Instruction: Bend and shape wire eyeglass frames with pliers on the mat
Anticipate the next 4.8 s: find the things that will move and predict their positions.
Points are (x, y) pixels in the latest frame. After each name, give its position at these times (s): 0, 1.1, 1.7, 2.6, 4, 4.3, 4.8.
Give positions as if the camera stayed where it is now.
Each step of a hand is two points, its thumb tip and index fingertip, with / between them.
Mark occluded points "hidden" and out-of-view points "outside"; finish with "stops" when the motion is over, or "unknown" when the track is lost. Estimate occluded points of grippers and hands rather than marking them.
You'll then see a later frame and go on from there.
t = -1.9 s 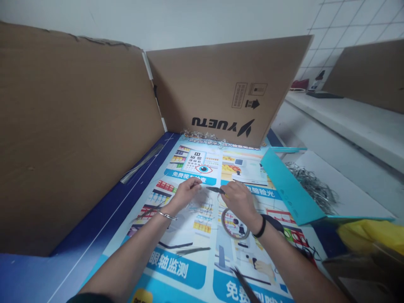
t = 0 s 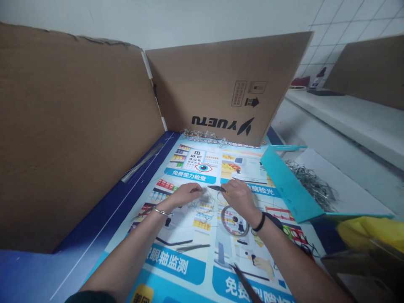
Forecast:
thin wire eyeglass frame: (206, 190) (206, 191) (206, 193) (205, 199) stops

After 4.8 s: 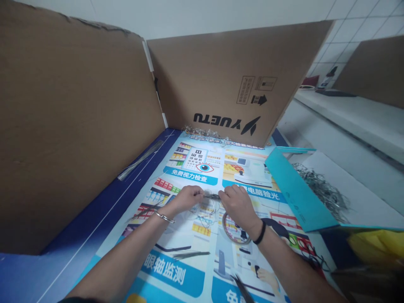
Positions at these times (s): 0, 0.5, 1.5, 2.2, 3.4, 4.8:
dark needle-nose pliers: (215, 197) (216, 196) (223, 190) (224, 189) (216, 197) (220, 192)
thin wire eyeglass frame: (206, 203) (206, 202) (204, 197) (202, 195) (204, 204) (204, 199)
left hand: (201, 196)/(203, 201) (201, 195)/(203, 199) (201, 191)/(200, 193) (199, 188)/(198, 190) (205, 190)/(200, 194) (203, 191)/(200, 193)
right hand: (223, 196)/(223, 198) (223, 196)/(224, 198) (228, 192)/(226, 190) (225, 192)/(226, 190) (218, 199)/(219, 195) (221, 194)/(222, 191)

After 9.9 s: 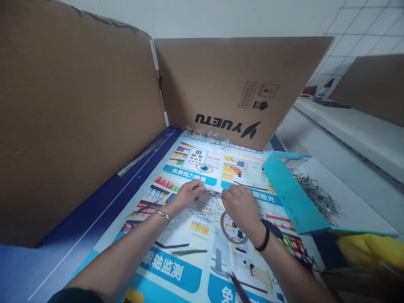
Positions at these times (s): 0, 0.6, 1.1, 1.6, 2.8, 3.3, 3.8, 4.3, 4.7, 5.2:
thin wire eyeglass frame: (207, 197) (206, 197) (207, 198) (206, 198) (204, 204) (207, 204) stops
left hand: (205, 187)/(204, 192) (204, 188)/(204, 192) (205, 189)/(204, 193) (206, 193)/(203, 192) (204, 195)/(204, 196) (206, 196)/(206, 197) (206, 199)/(208, 202) (205, 195)/(205, 196) stops
right hand: (225, 197)/(224, 196) (222, 199)/(224, 198) (223, 199)/(224, 199) (221, 201)/(224, 199) (222, 202)/(224, 201) (224, 201)/(226, 202) (223, 204)/(226, 205) (226, 200)/(227, 201) stops

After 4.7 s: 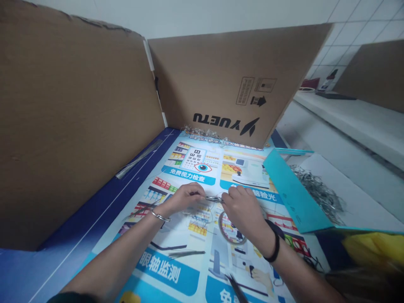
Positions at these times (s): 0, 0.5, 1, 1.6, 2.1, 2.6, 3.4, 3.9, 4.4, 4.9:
dark needle-nose pliers: (217, 199) (217, 198) (217, 198) (216, 198) (216, 197) (216, 197) (215, 199) (218, 194) (216, 221) (214, 221)
thin wire eyeglass frame: (205, 204) (206, 203) (206, 202) (206, 201) (205, 200) (206, 200) (206, 200) (201, 192) (189, 191) (191, 193)
left hand: (205, 198)/(206, 199) (204, 195)/(204, 197) (205, 195)/(204, 197) (205, 196)/(205, 198) (204, 195)/(204, 195) (204, 194)/(203, 195) (205, 195)/(204, 196) (198, 186)/(197, 186) (187, 178)/(186, 178) (190, 182)/(190, 179)
right hand: (226, 201)/(226, 202) (226, 200)/(226, 203) (227, 200)/(226, 202) (228, 200)/(226, 202) (227, 199)/(226, 201) (227, 200)/(226, 202) (225, 201)/(225, 203) (224, 197)/(226, 198) (225, 219)/(227, 221) (224, 219)/(225, 221)

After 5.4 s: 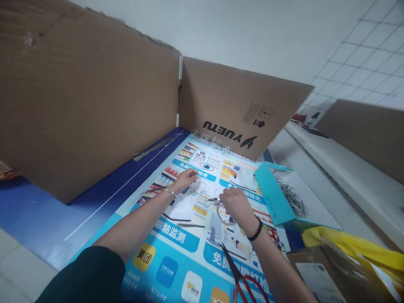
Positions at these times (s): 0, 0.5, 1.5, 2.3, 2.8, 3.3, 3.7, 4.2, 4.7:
dark needle-nose pliers: (216, 199) (215, 197) (215, 192) (219, 192) (218, 191) (217, 193) (219, 192) stops
thin wire eyeglass frame: (198, 183) (197, 183) (198, 183) (212, 189) (207, 188) (208, 190) (209, 189) (206, 190) (206, 190)
left hand: (198, 176)/(198, 175) (198, 176)/(198, 174) (197, 177)/(199, 175) (212, 184)/(216, 186) (205, 184)/(207, 183) (205, 187)/(210, 185) (208, 186)/(209, 186) (192, 177)/(191, 176) (193, 179)/(192, 181)
right hand: (224, 199)/(224, 203) (224, 196)/(224, 198) (221, 192)/(219, 193) (218, 195)/(216, 194) (219, 195)/(217, 194) (220, 197)/(219, 198) (221, 195)/(221, 196) stops

